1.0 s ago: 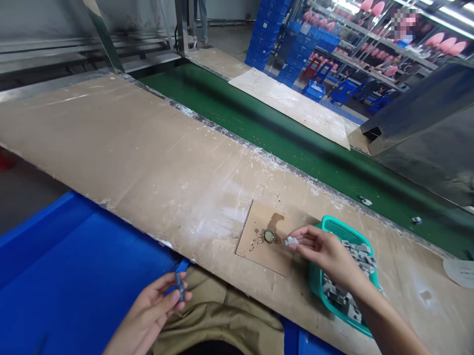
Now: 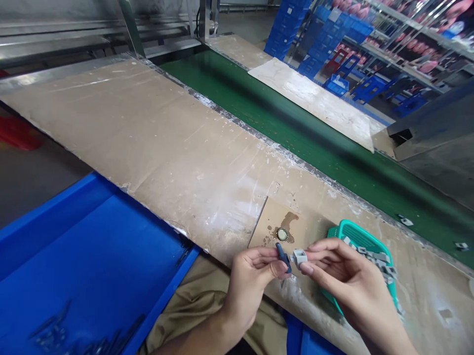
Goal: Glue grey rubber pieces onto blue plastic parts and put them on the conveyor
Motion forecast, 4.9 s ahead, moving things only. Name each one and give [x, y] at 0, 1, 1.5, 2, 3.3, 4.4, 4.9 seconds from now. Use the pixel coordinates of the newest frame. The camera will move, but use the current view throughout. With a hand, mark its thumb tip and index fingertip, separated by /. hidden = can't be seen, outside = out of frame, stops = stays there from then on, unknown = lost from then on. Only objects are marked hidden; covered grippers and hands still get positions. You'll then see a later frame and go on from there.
grey rubber piece: [300, 257] [449, 224] stops
blue plastic part: [283, 256] [444, 220] stops
grey rubber piece: hidden hidden hidden [322, 241] [304, 266] [460, 235] [460, 235]
blue plastic part: hidden hidden hidden [180, 282] [291, 261] [463, 233] [463, 233]
right hand: [303, 264]/[310, 252] [366, 198]/[369, 198] [356, 277]/[350, 270] [321, 247]/[317, 239] [304, 275]/[302, 267] [349, 265]/[345, 256] [372, 258]/[361, 248]

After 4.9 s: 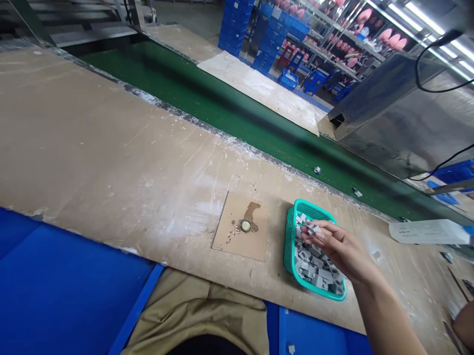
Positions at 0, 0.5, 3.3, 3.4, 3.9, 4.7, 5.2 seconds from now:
grey rubber piece: [310, 230] [246, 229] [322, 183] stops
blue plastic part: hidden [85, 331] [318, 183] stops
grey rubber piece: hidden hidden [296, 237] [280, 235] [248, 225] [243, 273] [242, 274]
blue plastic part: hidden hidden [97, 325] [121, 310] [187, 279] [226, 260] [233, 265]
right hand: [315, 231]/[308, 224] [254, 231]/[250, 227] [295, 235]/[289, 232] [276, 237]/[272, 232] [251, 227]/[243, 221] [241, 278]/[249, 276] [240, 280]/[244, 277]

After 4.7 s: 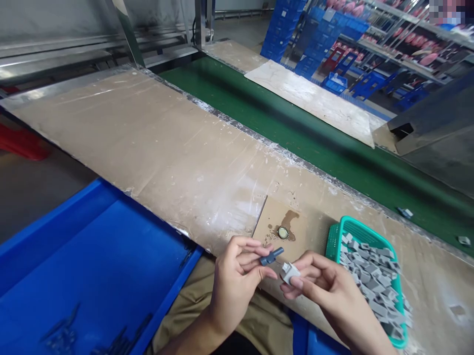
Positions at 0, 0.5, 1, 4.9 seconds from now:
blue plastic part: [271, 256] [279, 263] [280, 261] hidden
left hand: [275, 267]/[258, 248] [284, 274]/[258, 256] [279, 270]/[259, 265] unknown
right hand: [289, 277]/[294, 277] [286, 278]/[288, 277] [285, 278]/[286, 276] [328, 238]/[315, 229]

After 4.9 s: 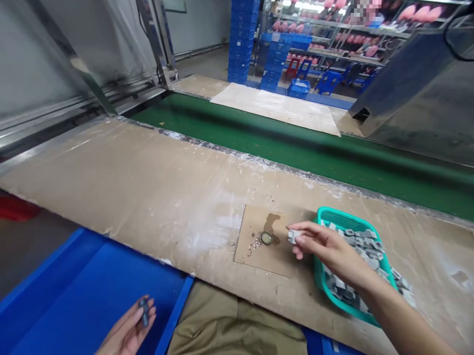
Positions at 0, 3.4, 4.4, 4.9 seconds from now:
grey rubber piece: [293, 236] [331, 190] stops
grey rubber piece: hidden [315, 237] [259, 238] [260, 258]
blue plastic part: hidden hidden [238, 281] [266, 262]
right hand: [298, 237]/[289, 229] [323, 238]/[314, 232] [272, 242]/[267, 236] [274, 265]/[274, 257]

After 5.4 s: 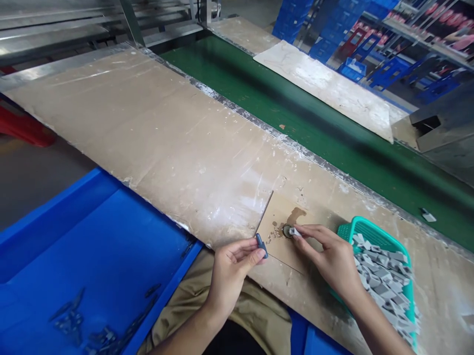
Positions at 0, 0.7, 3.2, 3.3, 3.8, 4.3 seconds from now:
grey rubber piece: [293, 232] [307, 252] outside stops
blue plastic part: [261, 246] [282, 251] [424, 192] stops
grey rubber piece: hidden hidden [354, 238] [327, 234] [296, 234] [310, 260]
blue plastic part: hidden hidden hidden [210, 263] [248, 261] [280, 257]
left hand: [266, 249]/[260, 241] [288, 256]/[282, 246] unknown
right hand: [299, 237]/[292, 229] [308, 259]/[307, 249] [334, 238]/[324, 228] [311, 234]/[307, 226] [296, 234]/[289, 227] [307, 261]/[302, 245]

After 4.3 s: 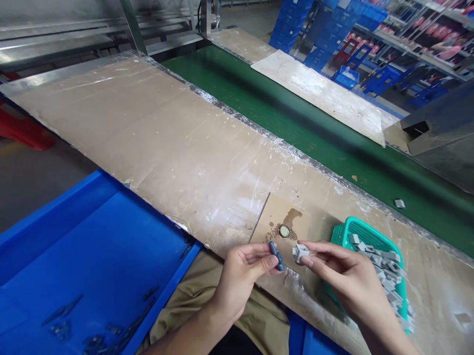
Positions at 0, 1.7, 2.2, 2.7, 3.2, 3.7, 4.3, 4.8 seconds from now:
grey rubber piece: [301, 253] [428, 200] stops
blue plastic part: [276, 255] [424, 200] stops
grey rubber piece: hidden [351, 236] [368, 240] [300, 230] [289, 231] [303, 250] [290, 232] [290, 233]
blue plastic part: hidden hidden hidden [172, 282] [223, 270] [272, 253] [257, 246] [263, 248]
right hand: [302, 259]/[297, 244] [350, 235]/[348, 230] [369, 249]/[356, 233] [301, 235]/[298, 230] [293, 235]/[285, 227] [303, 253]/[297, 248] [294, 236]/[290, 230] [292, 238]/[289, 232]

